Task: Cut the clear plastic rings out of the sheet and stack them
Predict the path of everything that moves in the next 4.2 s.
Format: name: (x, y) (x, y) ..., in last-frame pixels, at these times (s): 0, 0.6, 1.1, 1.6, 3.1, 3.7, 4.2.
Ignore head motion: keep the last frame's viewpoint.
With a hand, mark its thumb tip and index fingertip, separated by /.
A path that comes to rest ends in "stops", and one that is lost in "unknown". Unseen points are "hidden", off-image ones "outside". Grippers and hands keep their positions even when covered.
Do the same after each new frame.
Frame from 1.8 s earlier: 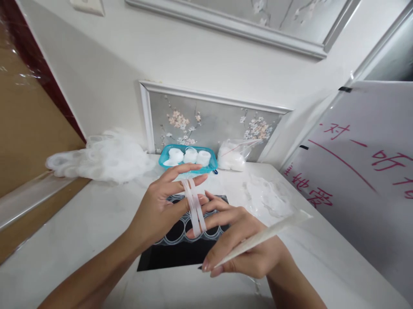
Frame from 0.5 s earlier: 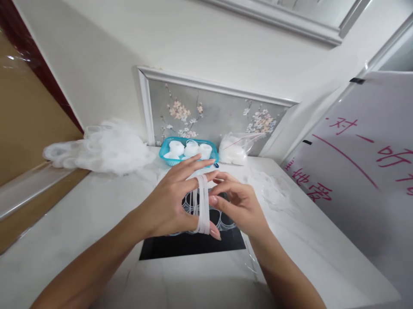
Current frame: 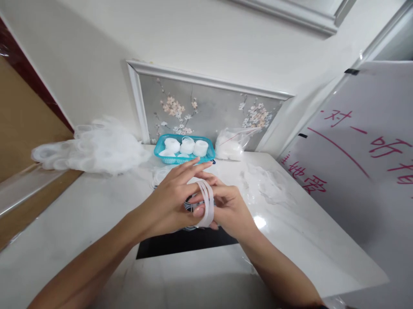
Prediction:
stack of clear plastic rings: (206, 203) (205, 204) (212, 200) (209, 198) (207, 196) (204, 190) (216, 191)
left hand: (213, 215)/(219, 185) (210, 189)/(221, 202) (212, 203)/(205, 216) (209, 201)/(206, 212) (206, 197)/(204, 206) (214, 198)/(202, 209) (214, 211)/(207, 217)
right hand: (187, 213)/(188, 203) (181, 229)/(191, 171) (187, 221)/(198, 168) unknown

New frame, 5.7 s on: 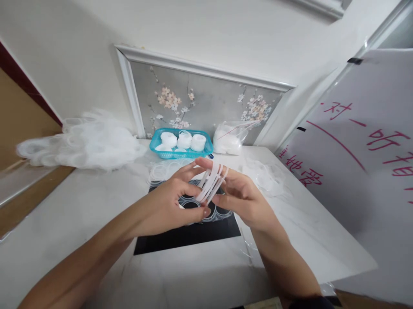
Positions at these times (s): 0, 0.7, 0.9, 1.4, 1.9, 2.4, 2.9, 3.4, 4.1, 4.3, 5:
stack of clear plastic rings: (211, 184) (203, 189) (203, 189) (201, 193) (196, 189) (188, 201) (198, 202) (206, 212) (208, 209) stops
left hand: (211, 213)/(211, 216) (196, 221)/(197, 228) (194, 224)/(194, 230) (182, 186)/(197, 176) (191, 180)/(208, 165) (196, 186)/(202, 170) (220, 220)/(216, 171) (235, 252)/(225, 178) (231, 245)/(227, 175) (232, 246)/(228, 174) (227, 240)/(226, 179)
right hand: (211, 195)/(197, 162) (232, 219)/(197, 158) (288, 228)/(198, 160) (200, 250)/(186, 224) (186, 241)/(180, 238) (178, 258)/(170, 245) (190, 239)/(172, 221) (206, 224)/(187, 219) (206, 218)/(206, 218) (207, 218)/(207, 217) (214, 218)/(213, 211)

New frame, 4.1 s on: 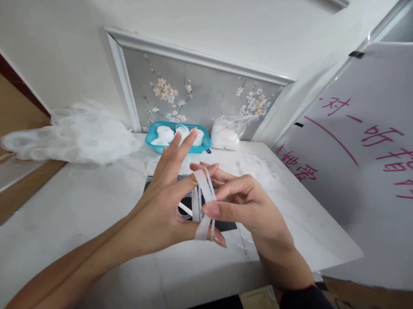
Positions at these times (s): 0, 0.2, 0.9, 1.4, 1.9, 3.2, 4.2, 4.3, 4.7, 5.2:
stack of clear plastic rings: (205, 204) (205, 205) (205, 204) (206, 206) (208, 207) (207, 207) (206, 205) (203, 203) (206, 185) (202, 167)
left hand: (227, 240)/(224, 170) (228, 241)/(226, 168) (224, 235)/(223, 174) (227, 238)/(224, 172) (228, 239)/(227, 170) (228, 240)/(228, 171) (227, 240)/(224, 171) (226, 239)/(223, 170) (206, 194)/(211, 179) (199, 187)/(198, 185)
right hand: (203, 214)/(203, 214) (203, 214)/(204, 213) (211, 214)/(210, 206) (198, 217)/(197, 223) (207, 223)/(208, 220) (210, 222)/(214, 222) (212, 218)/(214, 220) (210, 214)/(206, 216) (216, 185)/(202, 167) (201, 157)/(201, 154)

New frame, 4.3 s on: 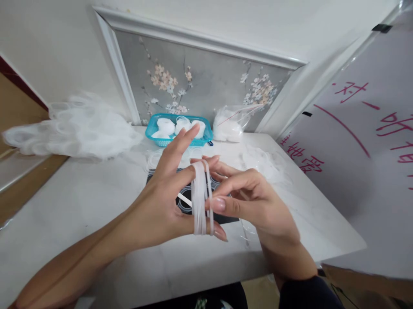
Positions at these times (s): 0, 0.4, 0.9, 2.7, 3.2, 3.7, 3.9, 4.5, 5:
stack of clear plastic rings: (202, 197) (206, 178) (202, 160) hidden hidden hidden hidden hidden hidden
white pen-shaped craft knife: (185, 198) (185, 198) (185, 198) (185, 198) (181, 200) (226, 202) (230, 210) (241, 212) (232, 209)
left hand: (226, 233)/(224, 162) (206, 187)/(212, 172) (199, 180)/(199, 178) (137, 172)/(144, 157) (144, 168)/(142, 171) (144, 230)/(133, 237) (141, 231)/(131, 243) (138, 236)/(125, 251) (151, 204)/(142, 210)
right hand: (208, 209)/(205, 211) (215, 178)/(200, 159) (201, 149)/(202, 146) (151, 130)/(154, 135) (177, 188)/(181, 195) (225, 204)/(233, 217) (229, 210)/(238, 223) (240, 214)/(250, 228) (225, 218)/(230, 218)

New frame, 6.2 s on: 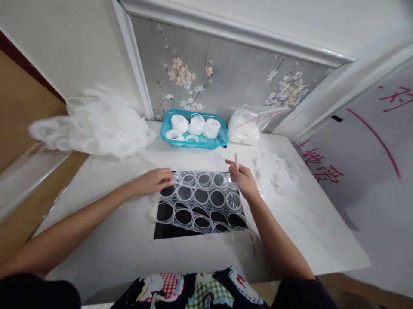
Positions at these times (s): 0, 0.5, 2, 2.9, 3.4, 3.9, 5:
white pen-shaped craft knife: (237, 164) (229, 187) (167, 203) (186, 209) (195, 211) (243, 180) (257, 198)
left hand: (174, 182)/(169, 187) (179, 171)/(180, 162) (178, 232)/(178, 214) (175, 222)/(180, 211) (179, 229)/(186, 213) (173, 225)/(184, 213) (202, 229)/(204, 211)
right hand: (230, 162)/(224, 163) (224, 177)/(214, 187) (169, 198)/(171, 198) (188, 189)/(186, 191) (189, 200)/(186, 202) (230, 165)/(223, 165) (242, 175)/(236, 177)

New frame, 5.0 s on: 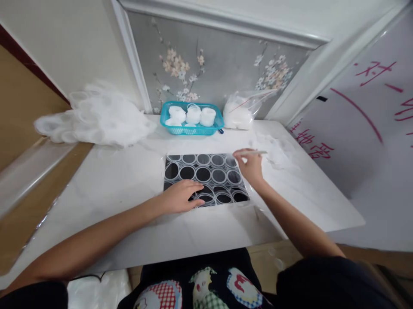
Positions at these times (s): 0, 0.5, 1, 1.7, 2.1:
white pen-shaped craft knife: (251, 153) (242, 173) (289, 141) (259, 169) (262, 160)
left hand: (205, 200)/(206, 187) (218, 204)/(219, 190) (218, 202)/(218, 191) (232, 190)/(235, 189) (235, 190)/(236, 188)
right hand: (238, 148)/(233, 153) (223, 176)/(219, 178) (258, 151)/(248, 154) (241, 173)/(237, 177) (247, 162)/(243, 164)

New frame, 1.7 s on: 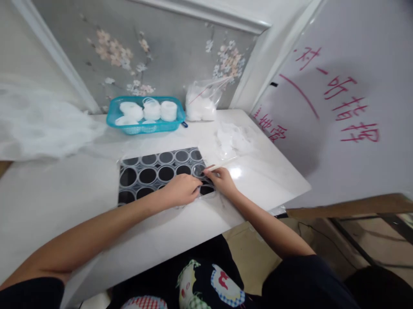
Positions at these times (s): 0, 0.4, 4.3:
white pen-shaped craft knife: (221, 164) (221, 155) hidden
right hand: (204, 171)/(202, 175) (207, 159)/(205, 161) unknown

